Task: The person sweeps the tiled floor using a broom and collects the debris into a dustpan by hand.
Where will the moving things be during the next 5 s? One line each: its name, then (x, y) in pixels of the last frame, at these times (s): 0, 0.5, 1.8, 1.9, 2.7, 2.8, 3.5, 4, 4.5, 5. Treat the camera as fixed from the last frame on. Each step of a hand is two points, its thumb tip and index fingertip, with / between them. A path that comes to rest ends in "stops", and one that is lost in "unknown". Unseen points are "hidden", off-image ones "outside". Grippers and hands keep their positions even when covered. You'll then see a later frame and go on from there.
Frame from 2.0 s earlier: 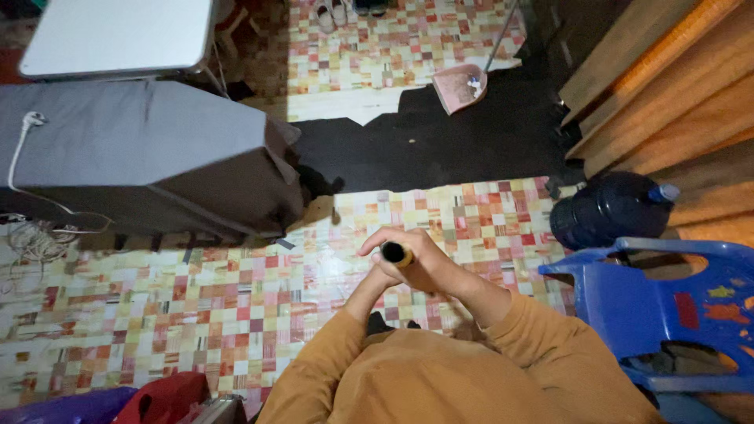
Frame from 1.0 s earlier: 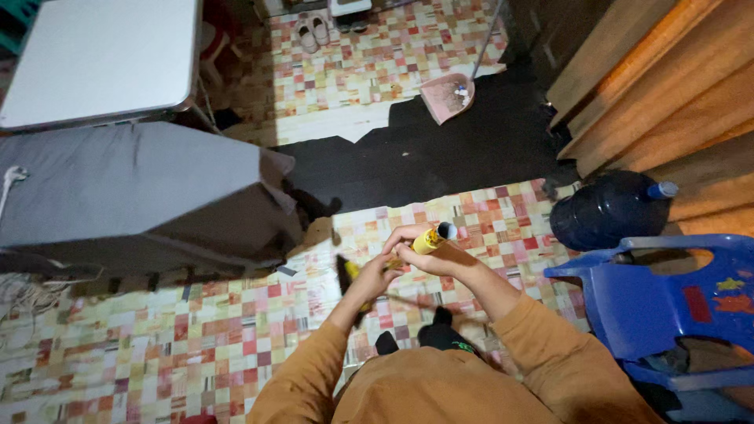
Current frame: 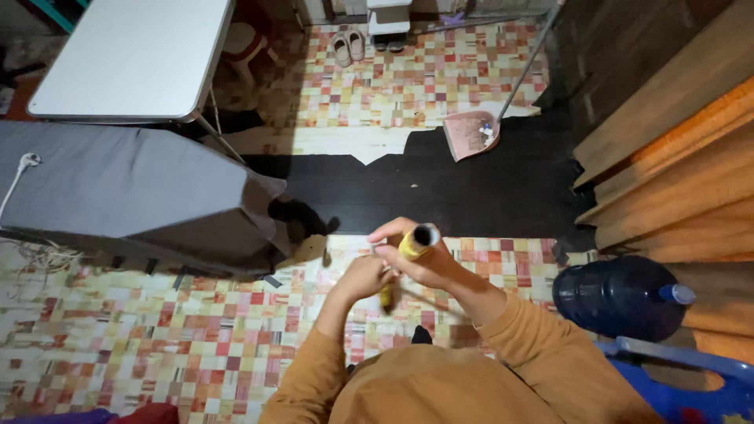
yellow broom: (398, 261) (374, 288) (386, 174) (367, 169) (415, 164) (420, 163) (489, 144) (443, 105) (371, 142) (398, 109)
left hand: (395, 275)/(394, 272) (374, 289)/(371, 280) (388, 199)/(385, 189) (372, 191)/(370, 176) (411, 189)/(413, 185) (426, 192)/(428, 189) (486, 161)/(489, 154) (439, 132)/(434, 123) (368, 159)/(371, 150) (403, 135)/(407, 127)
right hand: (382, 251)/(375, 242) (402, 278)/(396, 278) (370, 145)/(364, 142) (373, 137)/(368, 136) (399, 136)/(393, 137) (400, 136)/(395, 135) (447, 142)/(444, 136) (452, 55)/(446, 54) (396, 119)/(390, 119) (395, 71)/(388, 73)

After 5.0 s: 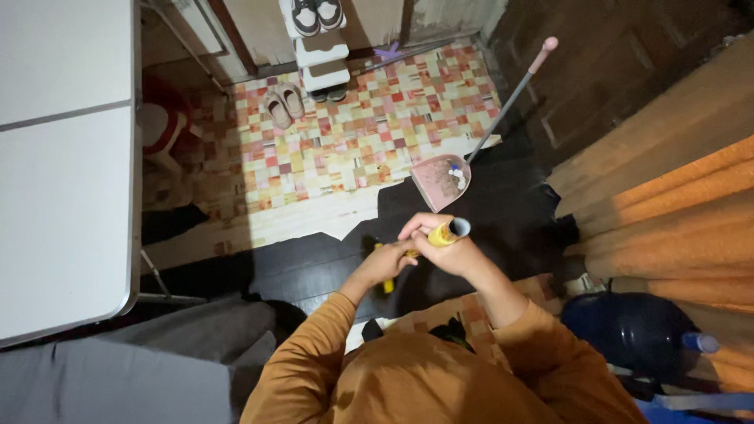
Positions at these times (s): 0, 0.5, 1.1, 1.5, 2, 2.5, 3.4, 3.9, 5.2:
yellow broom: (411, 253) (402, 256) (384, 273) (490, 287) (562, 280) (542, 299) (533, 332) (495, 381) outside
left hand: (414, 263)/(415, 249) (385, 267)/(386, 258) (376, 283)/(374, 270) (475, 293)/(472, 278) (542, 292)/(542, 279) (521, 299)/(514, 285) (514, 330)/(515, 309) (485, 377)/(486, 352) outside
right hand: (412, 236)/(404, 238) (342, 281)/(332, 265) (410, 264)/(404, 266) (528, 277)/(520, 280) (527, 320)/(514, 311) (579, 295)/(569, 295) (546, 352)/(534, 352) outside outside

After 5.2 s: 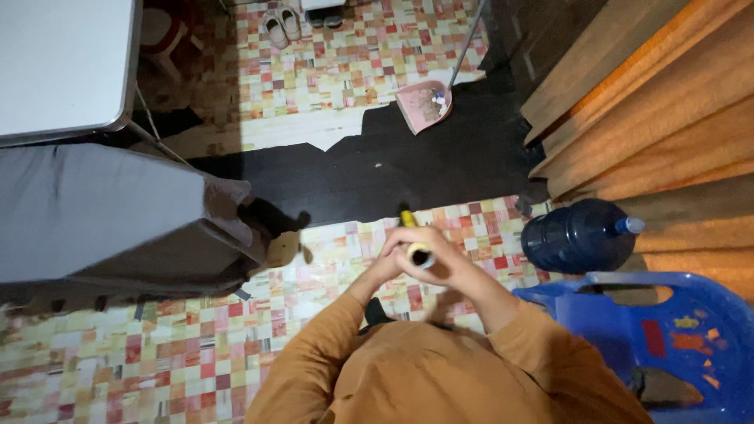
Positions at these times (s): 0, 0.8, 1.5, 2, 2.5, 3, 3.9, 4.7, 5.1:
yellow broom: (415, 246) (424, 284) (420, 330) (447, 353) (423, 383) (321, 382) (449, 330) (384, 256) (377, 229)
left hand: (421, 254)/(422, 241) (415, 286)/(418, 269) (404, 331)/(406, 312) (458, 339)/(465, 322) (411, 367)/(414, 347) (321, 376)/(322, 361) (455, 314)/(461, 298) (372, 263)/(374, 250) (369, 242)/(372, 228)
right hand: (397, 256)/(388, 255) (450, 288)/(446, 292) (447, 331)/(437, 334) (438, 387)/(426, 376) (405, 422)/(392, 421) (351, 391)/(343, 395) (445, 355)/(431, 347) (414, 253)/(408, 254) (394, 217)/(386, 221)

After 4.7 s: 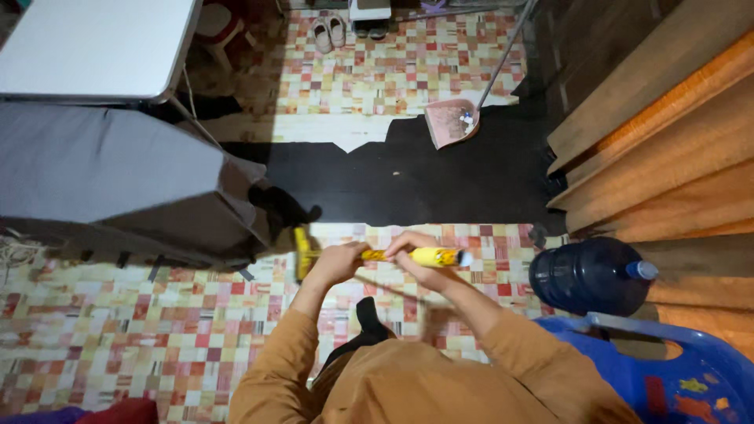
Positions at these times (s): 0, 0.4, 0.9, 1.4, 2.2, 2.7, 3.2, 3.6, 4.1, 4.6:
yellow broom: (372, 256) (372, 230) (402, 207) (444, 149) (438, 125) (429, 117) (366, 63) (319, 101) (377, 62) (404, 33)
left hand: (363, 262)/(367, 251) (366, 243)/(371, 230) (422, 207)/(437, 208) (439, 175)/(443, 166) (433, 147)/(430, 139) (442, 149)/(450, 139) (371, 89)/(372, 81) (323, 117)/(323, 110) (381, 90)/(382, 83) (400, 65)/(404, 65)
right hand: (396, 255)/(390, 255) (384, 219)/(377, 221) (383, 199)/(377, 188) (431, 118)/(425, 114) (458, 95)/(452, 96) (411, 86)/(406, 78) (367, 29)/(363, 28) (334, 85)/(329, 85) (377, 29)/(371, 29) outside

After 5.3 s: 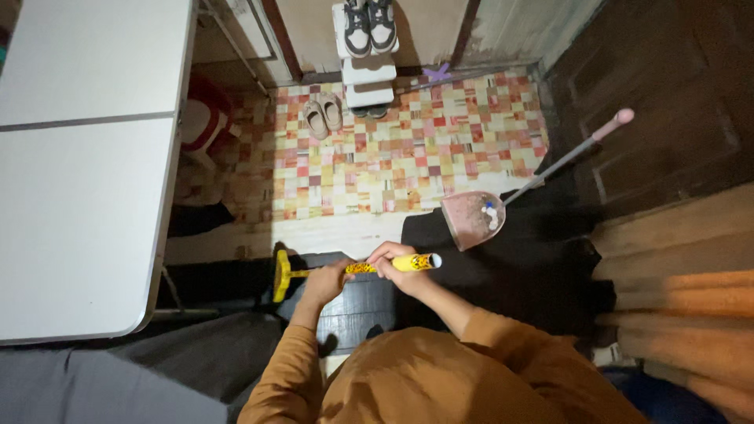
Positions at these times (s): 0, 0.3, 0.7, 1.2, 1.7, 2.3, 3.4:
yellow broom: (356, 269) (360, 272) (404, 265) (431, 263) (385, 265) (353, 273) (436, 248)
left hand: (357, 275)/(352, 263) (360, 280)/(357, 269) (398, 271)/(400, 259) (428, 271)/(429, 260) (384, 275)/(380, 260) (359, 281)/(355, 265) (431, 259)/(434, 242)
right hand: (378, 259)/(373, 260) (380, 262)/(375, 264) (391, 270)/(384, 269) (416, 270)/(408, 270) (412, 259)/(406, 262) (372, 267)/(366, 270) (438, 252)/(431, 253)

